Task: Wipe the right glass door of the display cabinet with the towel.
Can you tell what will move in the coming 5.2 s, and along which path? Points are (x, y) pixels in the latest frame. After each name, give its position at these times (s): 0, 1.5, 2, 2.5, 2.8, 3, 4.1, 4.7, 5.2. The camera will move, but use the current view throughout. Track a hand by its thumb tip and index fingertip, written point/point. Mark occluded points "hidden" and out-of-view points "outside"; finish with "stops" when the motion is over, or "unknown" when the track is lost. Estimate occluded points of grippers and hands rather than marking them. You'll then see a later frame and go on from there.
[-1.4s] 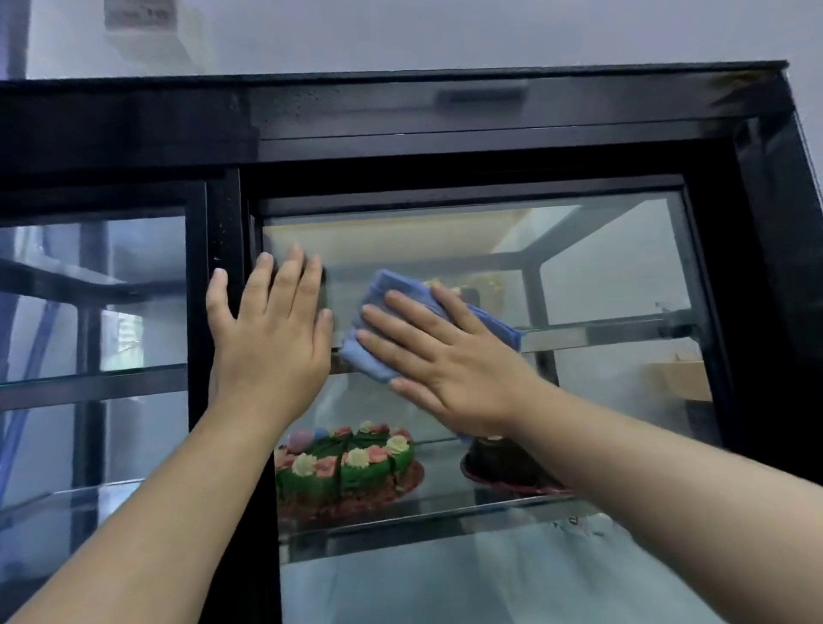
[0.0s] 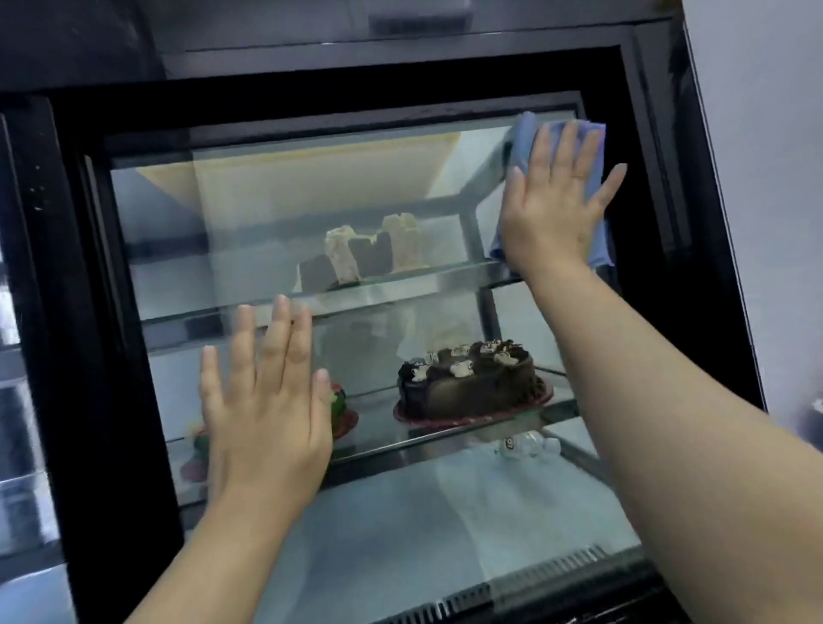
blue microfiber towel: (556, 190) (515, 390) (556, 427) (549, 414) (511, 520) (497, 479) (636, 504) (517, 429) (595, 347)
left hand: (316, 371)/(295, 309) (315, 413)/(293, 348) (311, 519)/(295, 454) (311, 518)/(295, 455) (321, 550)/(304, 486) (337, 585)/(323, 519) (463, 558)/(456, 491) (437, 456)/(417, 403) (412, 376)/(387, 319)
right hand: (525, 167)/(561, 122) (477, 397)/(475, 344) (511, 430)/(518, 376) (516, 394)/(553, 354) (482, 548)/(459, 496) (451, 487)/(474, 428) (629, 482)/(681, 465) (478, 434)/(485, 377) (550, 344)/(561, 290)

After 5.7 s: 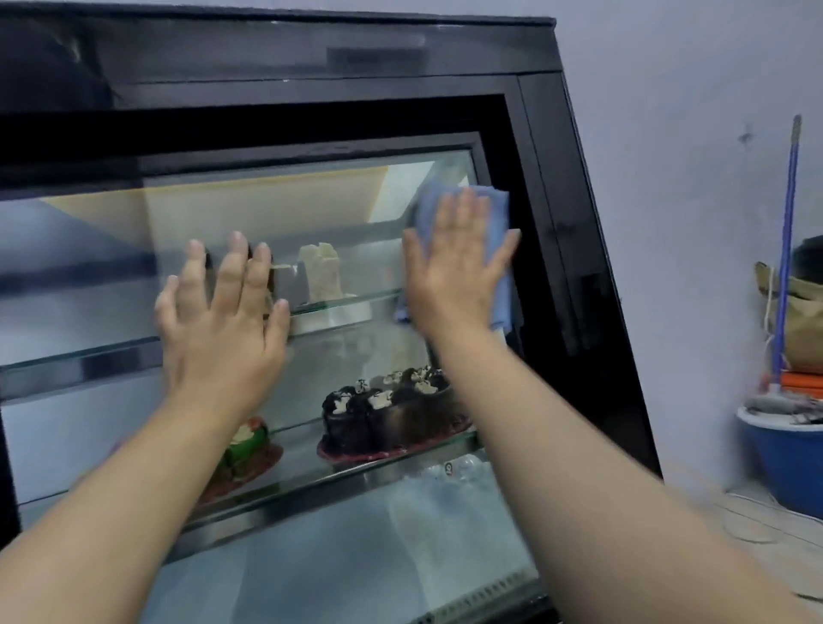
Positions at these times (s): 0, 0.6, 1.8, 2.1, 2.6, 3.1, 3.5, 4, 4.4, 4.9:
blue microfiber towel: (460, 255) (429, 217) (115, 221) (104, 567) outside outside outside outside outside outside
left hand: (278, 301)/(251, 249) (154, 298)/(136, 239) outside outside outside outside outside outside outside outside
right hand: (411, 234)/(447, 188) (384, 205)/(397, 156) (36, 209)/(66, 140) outside/(30, 556) outside outside outside outside outside outside

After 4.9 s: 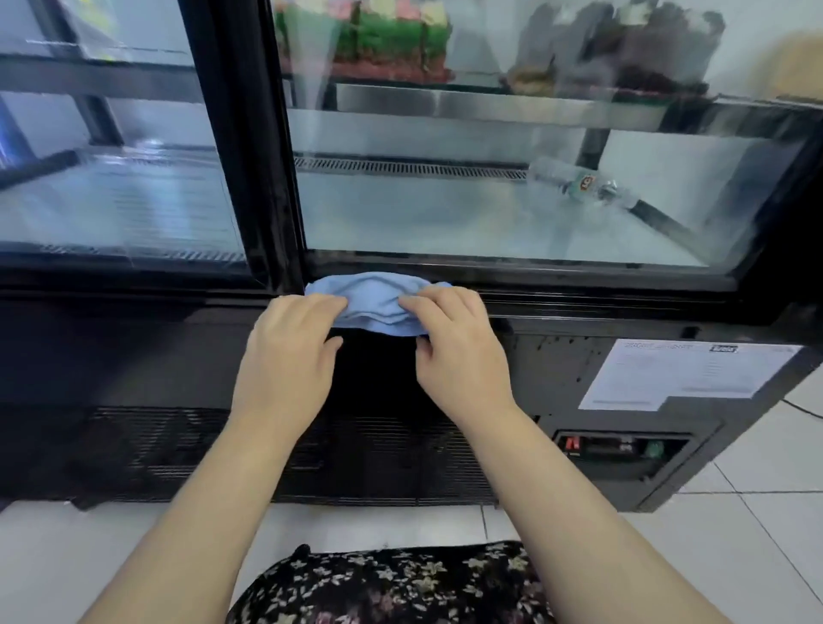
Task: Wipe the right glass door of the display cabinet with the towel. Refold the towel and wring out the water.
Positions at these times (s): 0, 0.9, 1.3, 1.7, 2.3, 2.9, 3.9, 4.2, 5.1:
blue microfiber towel: (375, 302) outside hidden hidden outside outside outside outside outside
left hand: (327, 344)/(336, 306) outside unknown
right hand: (431, 338)/(408, 305) outside unknown

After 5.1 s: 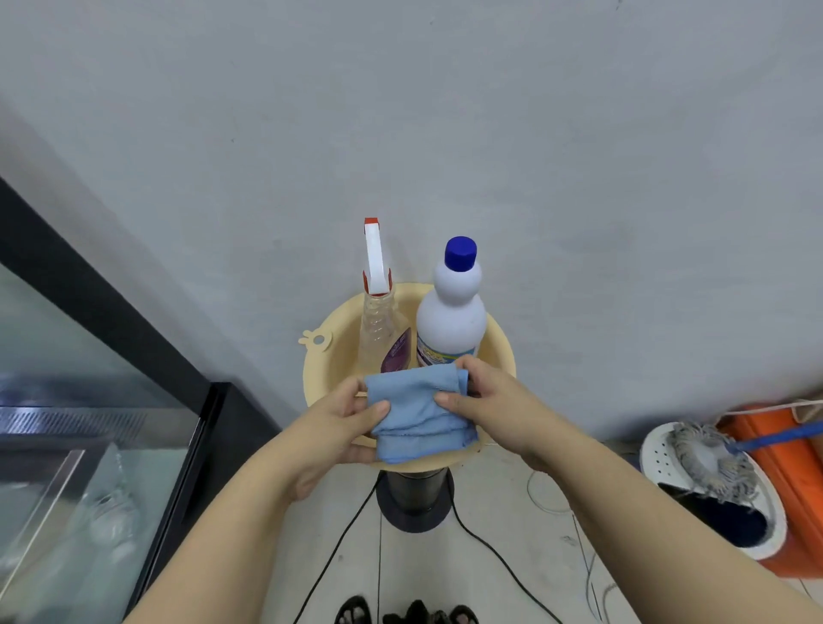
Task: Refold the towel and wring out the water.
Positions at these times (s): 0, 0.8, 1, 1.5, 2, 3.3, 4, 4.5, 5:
blue microfiber towel: (419, 412) (410, 396) (413, 409) (401, 400) (419, 386) (422, 364) (419, 387) (413, 384) (411, 392)
left hand: (395, 399)/(402, 387) (374, 403)/(373, 382) (380, 394)/(376, 390) (382, 410)/(366, 361) (391, 375)/(408, 342) (396, 392)/(405, 337) (371, 371)/(393, 365) (390, 385)/(398, 373) (396, 405)/(402, 400)
right hand: (434, 394)/(440, 389) (449, 399)/(437, 377) (445, 380)/(446, 391) (414, 437)/(417, 416) (407, 416)/(414, 420) (436, 399)/(445, 393) (405, 448)/(433, 430) (414, 388)/(421, 376) (414, 388)/(420, 379)

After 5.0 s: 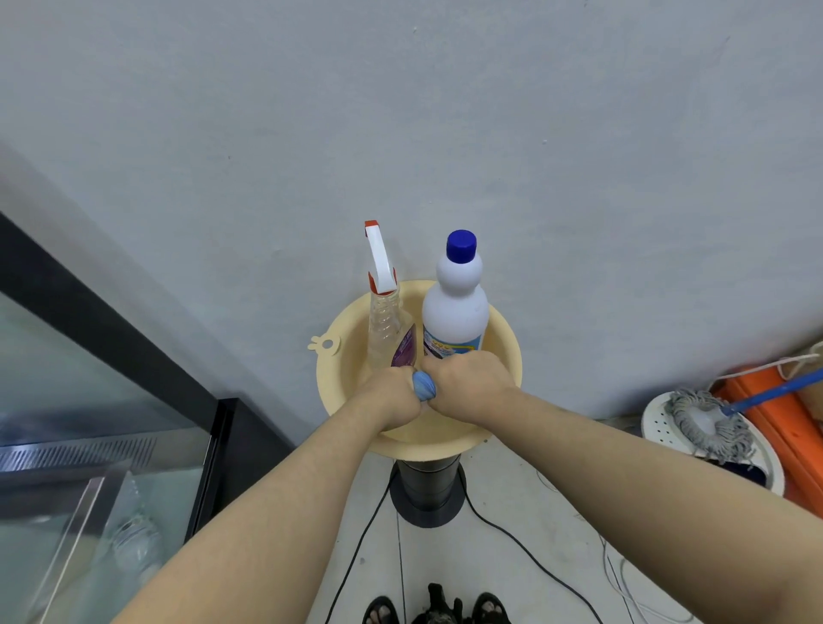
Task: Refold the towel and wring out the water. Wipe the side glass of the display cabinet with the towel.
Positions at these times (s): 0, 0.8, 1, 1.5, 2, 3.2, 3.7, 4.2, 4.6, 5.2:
blue microfiber towel: (423, 385) (421, 385) (428, 381) (387, 391) (128, 565) outside outside hidden hidden hidden
left hand: (410, 399)/(415, 393) (403, 424)/(412, 402) (425, 407)/(420, 384) (366, 388)/(351, 358) (134, 573)/(103, 547) unknown
right hand: (427, 380)/(430, 371) (433, 401)/(443, 383) (437, 387)/(437, 366) (392, 393)/(395, 399) (152, 514)/(143, 526) outside outside unknown

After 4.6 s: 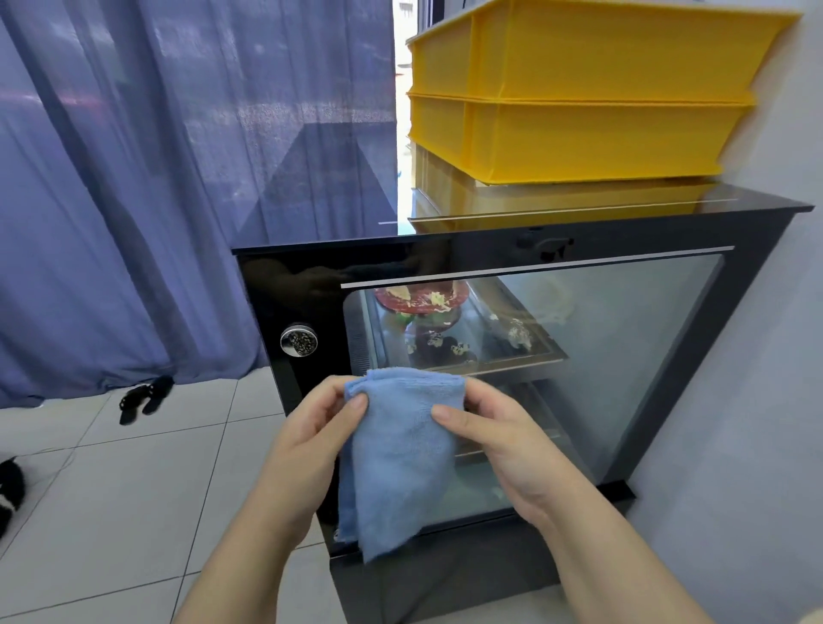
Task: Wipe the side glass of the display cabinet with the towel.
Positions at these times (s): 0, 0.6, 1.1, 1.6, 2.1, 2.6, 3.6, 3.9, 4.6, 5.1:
blue microfiber towel: (399, 453) (404, 434) (401, 426) (377, 321) (379, 309) (359, 308) (354, 304) (446, 280) (557, 278) (598, 274)
left hand: (379, 397)/(388, 397) (366, 412)/(369, 412) (379, 394)/(373, 387) (345, 278)/(342, 276) (274, 295)/(268, 259) (275, 301)/(271, 263) (249, 305)/(242, 247) (303, 311)/(284, 249) (428, 289)/(426, 230) (549, 279)/(554, 223)
right hand: (432, 414)/(416, 399) (441, 391)/(440, 396) (446, 378)/(452, 379) (399, 296)/(423, 279) (369, 317)/(351, 289) (347, 318)/(329, 283) (327, 299)/(351, 253) (440, 266)/(493, 240) (543, 266)/(588, 229) (571, 265)/(621, 228)

